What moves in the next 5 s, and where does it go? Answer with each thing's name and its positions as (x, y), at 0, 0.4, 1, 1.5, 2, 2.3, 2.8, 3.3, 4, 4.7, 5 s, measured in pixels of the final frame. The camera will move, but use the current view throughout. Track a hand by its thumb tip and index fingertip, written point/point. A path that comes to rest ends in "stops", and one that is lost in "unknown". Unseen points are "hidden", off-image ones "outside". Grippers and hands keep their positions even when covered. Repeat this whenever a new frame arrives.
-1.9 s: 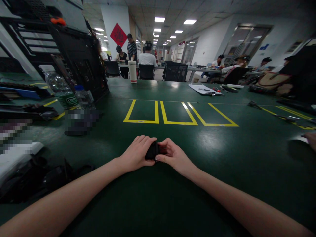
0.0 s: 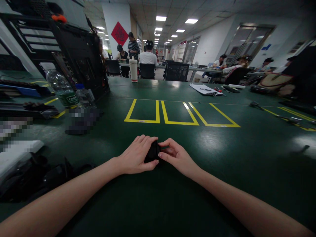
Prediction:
left hand: (158, 161)/(159, 141) (158, 163)/(158, 132) (156, 164)/(160, 142) stops

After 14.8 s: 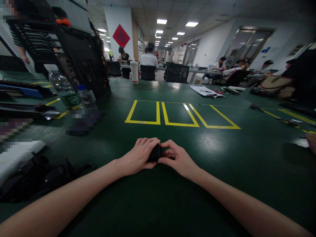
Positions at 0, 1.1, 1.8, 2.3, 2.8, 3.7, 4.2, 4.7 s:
right hand: (160, 162)/(160, 149) (160, 157)/(159, 147) (160, 158)/(159, 147) (161, 156)/(159, 148) (161, 154)/(160, 148) (160, 161)/(158, 149) (160, 159)/(159, 148) (160, 155)/(159, 147)

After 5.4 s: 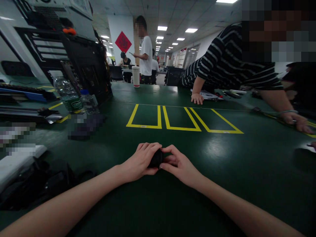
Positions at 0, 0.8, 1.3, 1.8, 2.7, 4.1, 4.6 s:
right hand: (162, 166)/(161, 155) (163, 160)/(162, 153) (163, 161)/(163, 154) (163, 162)/(162, 155) (163, 165)/(160, 155) (162, 159)/(160, 152) (162, 160)/(160, 151)

